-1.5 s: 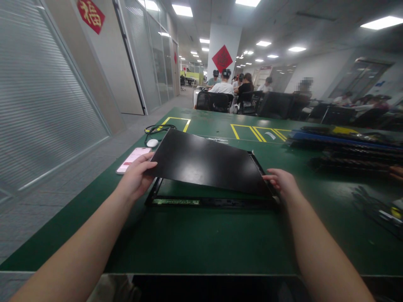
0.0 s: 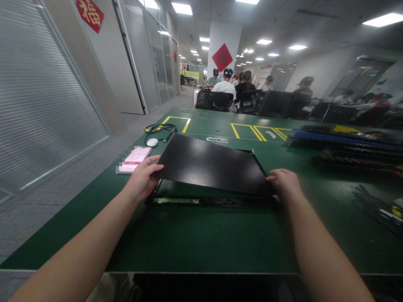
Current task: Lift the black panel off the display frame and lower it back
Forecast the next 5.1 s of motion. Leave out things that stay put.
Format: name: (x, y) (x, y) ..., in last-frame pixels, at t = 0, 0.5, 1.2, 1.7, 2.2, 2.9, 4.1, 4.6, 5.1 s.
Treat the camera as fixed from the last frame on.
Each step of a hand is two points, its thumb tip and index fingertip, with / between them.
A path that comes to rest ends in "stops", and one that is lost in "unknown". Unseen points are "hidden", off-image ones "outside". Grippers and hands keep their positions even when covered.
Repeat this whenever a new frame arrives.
left hand: (165, 167)/(164, 157) (164, 164)/(164, 157) (169, 167)/(171, 157) (168, 170)/(172, 154) (169, 169)/(173, 155) (169, 168)/(172, 158) (172, 169)/(174, 158) (172, 168)/(172, 159) (171, 170)/(169, 161)

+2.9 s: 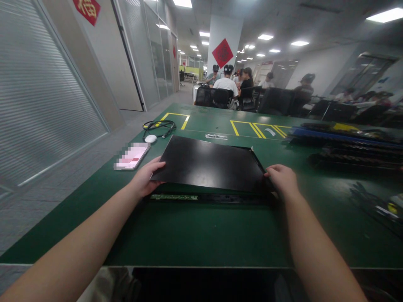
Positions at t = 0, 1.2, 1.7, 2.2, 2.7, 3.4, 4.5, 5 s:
left hand: (168, 165)/(170, 154) (170, 165)/(172, 154) (171, 165)/(171, 155) (170, 166)/(168, 158) (168, 172)/(166, 164) (169, 173)/(167, 165) (169, 180)/(169, 165) (166, 187)/(169, 167)

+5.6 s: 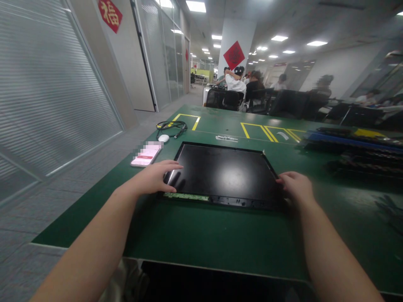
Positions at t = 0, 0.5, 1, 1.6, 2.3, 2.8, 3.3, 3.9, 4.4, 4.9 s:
left hand: (175, 191)/(183, 169) (175, 189)/(183, 169) (177, 175)/(175, 167) (169, 174)/(176, 168) (170, 175)/(177, 168) (173, 169)/(173, 166) (173, 165)/(176, 159) (177, 167)/(173, 157) stops

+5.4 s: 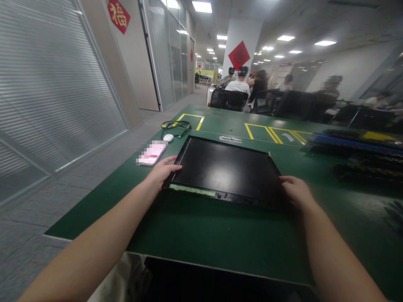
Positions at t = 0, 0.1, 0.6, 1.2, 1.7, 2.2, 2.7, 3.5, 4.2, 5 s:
thin black panel: (228, 168) (228, 167) (228, 167) (228, 168) (225, 166) (225, 167) (224, 166) (226, 164) (231, 152) (254, 159)
left hand: (182, 168)/(178, 156) (181, 168)/(178, 156) (183, 168)/(178, 156) (182, 169)/(179, 156) (182, 163)/(179, 155) (184, 167)/(183, 156) (181, 167)/(184, 158) (183, 162)/(183, 152) (175, 151)/(177, 142) (182, 159)/(182, 153)
right hand: (282, 186)/(277, 179) (282, 186)/(277, 179) (282, 186)/(277, 179) (282, 186)/(277, 179) (282, 185)/(277, 178) (280, 184)/(276, 178) (279, 183)/(276, 178) (278, 184)/(274, 179) (287, 169)/(283, 167) (312, 171)/(309, 172)

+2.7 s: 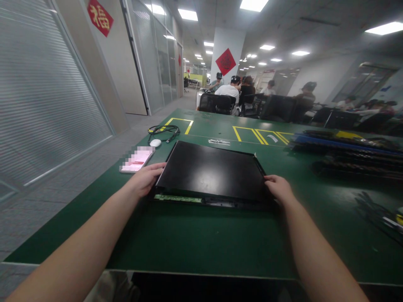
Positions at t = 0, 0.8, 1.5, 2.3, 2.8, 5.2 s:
thin black panel: (213, 169) (215, 168) (218, 155) (242, 161) (281, 160) (273, 159)
left hand: (169, 172)/(171, 163) (170, 168)/(170, 158) (160, 158)/(163, 148) (170, 165)/(169, 158) (179, 182)/(176, 170) (176, 173)/(176, 166)
right hand: (266, 183)/(263, 178) (265, 184)/(262, 179) (272, 169)/(269, 168) (293, 169)/(291, 171) (305, 171)/(309, 166) (297, 175)/(303, 175)

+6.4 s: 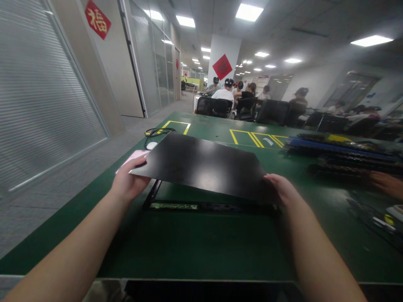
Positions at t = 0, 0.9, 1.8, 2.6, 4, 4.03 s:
thin black panel: (205, 164) (202, 163) (205, 167) (209, 168) (210, 171) (210, 171)
left hand: (150, 160)/(151, 152) (155, 161)/(159, 153) (160, 165)/(163, 157) (165, 167)/(167, 159) (168, 172)/(167, 169) (168, 172)/(167, 169)
right hand: (264, 178)/(262, 175) (265, 175)/(265, 175) (265, 177)/(266, 179) (266, 177)/(265, 179) (262, 179)/(261, 183) (262, 179)/(261, 183)

